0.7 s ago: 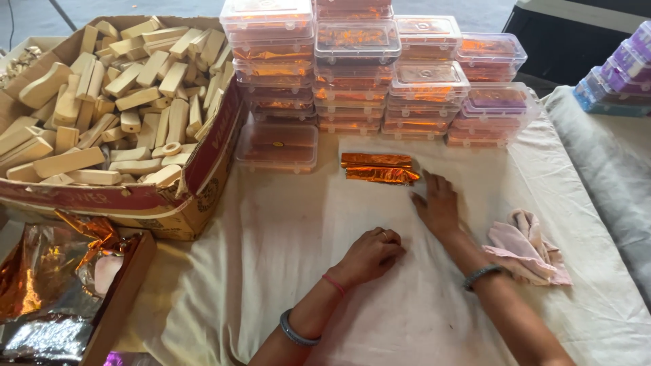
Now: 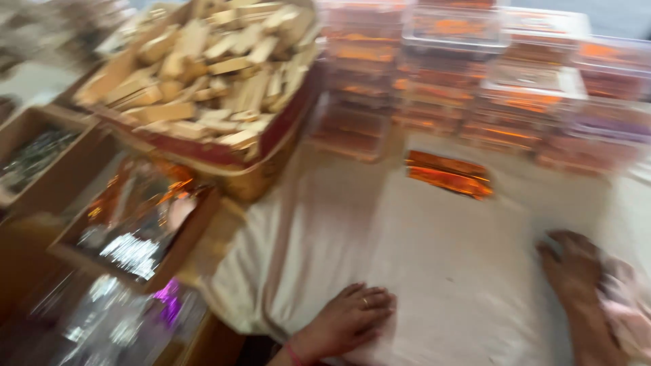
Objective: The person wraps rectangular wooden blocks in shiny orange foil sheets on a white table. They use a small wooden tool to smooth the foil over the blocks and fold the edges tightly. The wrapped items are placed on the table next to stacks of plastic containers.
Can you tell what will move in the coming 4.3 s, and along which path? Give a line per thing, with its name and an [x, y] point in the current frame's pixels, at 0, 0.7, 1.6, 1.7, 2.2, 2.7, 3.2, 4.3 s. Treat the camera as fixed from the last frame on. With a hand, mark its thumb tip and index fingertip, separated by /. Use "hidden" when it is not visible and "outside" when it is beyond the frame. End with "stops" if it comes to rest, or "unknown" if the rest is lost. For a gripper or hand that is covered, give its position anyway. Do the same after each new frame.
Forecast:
clear purple-tinted plastic container: [187, 310] [187, 310] [187, 310] [187, 310] [193, 305] [191, 306] [190, 306] [152, 311]
left hand: [377, 334]/[388, 309] [116, 305]/[109, 301] unknown
right hand: [542, 246]/[552, 238] [538, 228]/[548, 225] [546, 243]/[556, 240] [545, 244]/[553, 238] [544, 242]/[551, 236] [541, 238]/[549, 233] stops

